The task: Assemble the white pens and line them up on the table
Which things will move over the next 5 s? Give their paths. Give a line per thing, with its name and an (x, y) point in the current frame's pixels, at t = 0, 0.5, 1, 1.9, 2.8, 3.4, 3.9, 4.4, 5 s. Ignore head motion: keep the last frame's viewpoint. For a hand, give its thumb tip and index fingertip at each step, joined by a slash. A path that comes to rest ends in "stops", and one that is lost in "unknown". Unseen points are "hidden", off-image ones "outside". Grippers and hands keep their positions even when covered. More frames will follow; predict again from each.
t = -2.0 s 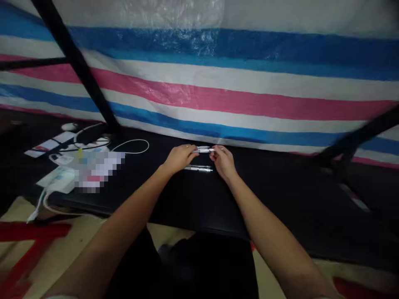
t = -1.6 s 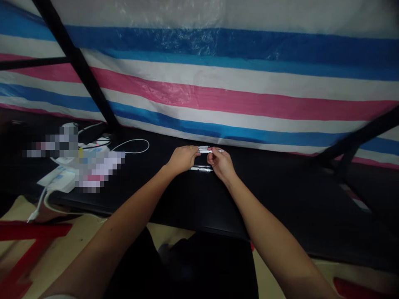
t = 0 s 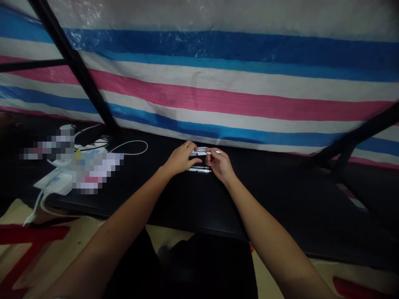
white pen: (205, 153) (206, 153) (208, 155) (206, 157) (199, 165) stops
left hand: (201, 159)/(198, 152) (198, 155)/(200, 149) (189, 155)/(194, 152) (193, 158)/(194, 158) (189, 153)/(192, 153) (191, 155)/(193, 153) (194, 155)/(196, 154) (186, 154)/(189, 151) (180, 148)/(179, 153)
right hand: (210, 150)/(207, 151) (211, 149)/(209, 150) (209, 151)/(208, 152) (203, 155)/(202, 157) (201, 162)/(201, 162) (210, 154)/(208, 157) (212, 155)/(209, 157) (209, 156)/(206, 157) (213, 156)/(210, 155)

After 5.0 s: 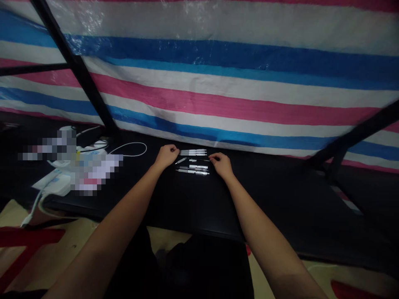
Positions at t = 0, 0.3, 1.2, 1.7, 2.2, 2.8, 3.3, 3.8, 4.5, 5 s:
left hand: (178, 150)/(178, 155) (179, 150)/(178, 155) (187, 160)/(188, 161) (187, 160)/(189, 161) (187, 158)/(190, 158) (187, 158)/(188, 159) (186, 157)/(188, 158) (187, 159)/(187, 157) (188, 158)/(189, 157) (184, 157)/(185, 157)
right hand: (211, 158)/(208, 157) (212, 158)/(208, 157) (200, 163)/(195, 166) (199, 163)/(194, 166) (209, 158)/(207, 158) (213, 159)/(210, 161) (211, 159)/(208, 161) (209, 159)/(207, 161) (207, 157)/(205, 158) (203, 163)/(203, 162)

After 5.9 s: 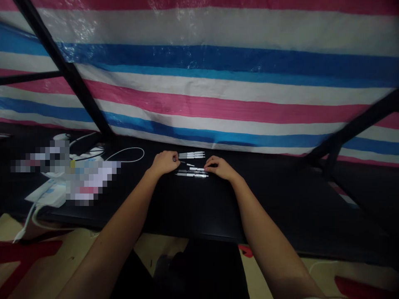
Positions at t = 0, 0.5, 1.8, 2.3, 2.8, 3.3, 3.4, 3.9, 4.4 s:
white pen: (198, 169) (205, 166) (198, 161) stops
left hand: (178, 161)/(178, 161) (179, 163)/(179, 163) (192, 162)/(192, 160) (193, 162)/(191, 158) (192, 160)/(191, 159) (187, 158)/(189, 158) (188, 159)/(190, 158) (190, 158)/(189, 157) (190, 158)/(189, 161)
right hand: (205, 169)/(205, 168) (214, 166)/(213, 167) (202, 158)/(200, 161) (202, 157)/(202, 164) (202, 159)/(202, 163) (204, 157)/(203, 158) (204, 156)/(203, 158) (206, 155)/(206, 162) (206, 154)/(208, 164)

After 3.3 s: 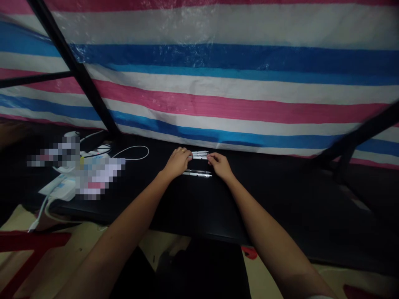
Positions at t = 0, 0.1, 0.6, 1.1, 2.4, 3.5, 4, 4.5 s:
left hand: (190, 157)/(192, 158) (191, 158)/(193, 157) (194, 158)/(193, 156) (193, 158)/(192, 160) (181, 143)/(193, 152) (182, 142)/(191, 153) (182, 143)/(191, 153) (193, 158)/(191, 154)
right hand: (208, 156)/(207, 158) (208, 156)/(207, 158) (209, 155)/(210, 162) (209, 153)/(211, 163) (220, 148)/(210, 149) (218, 151)/(213, 151) (218, 151)/(214, 151) (210, 157)/(209, 155)

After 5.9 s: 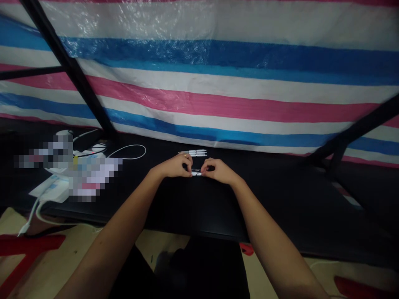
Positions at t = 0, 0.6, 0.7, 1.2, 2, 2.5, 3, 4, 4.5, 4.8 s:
left hand: (192, 176)/(191, 174) (191, 176)/(193, 174) (191, 176)/(192, 174) (181, 155)/(179, 155) (185, 155)/(184, 155) (188, 153)/(189, 157) (189, 152)/(187, 156) (190, 157)/(189, 159) (191, 160)/(192, 156) (190, 157)/(191, 158)
right hand: (202, 174)/(201, 174) (201, 175)/(198, 175) (201, 175)/(198, 174) (207, 159)/(205, 156) (207, 155)/(206, 151) (206, 155)/(202, 155) stops

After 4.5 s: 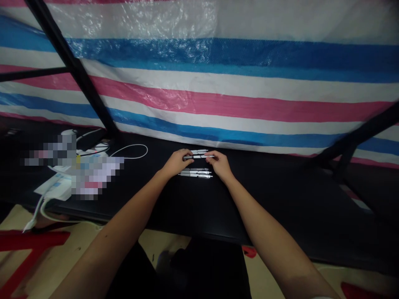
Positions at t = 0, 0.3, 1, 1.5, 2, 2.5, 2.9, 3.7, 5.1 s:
white pen: (201, 157) (200, 156) (206, 158) (206, 159) (206, 159) (207, 158) (204, 161) (200, 166) (200, 166)
left hand: (193, 160)/(194, 156) (191, 157)/(193, 158) (182, 157)/(189, 158) (186, 160)/(189, 160) (186, 159)/(189, 159) (186, 157)/(190, 159) (185, 156)/(188, 156) (192, 159)/(194, 157) (181, 154)/(178, 157)

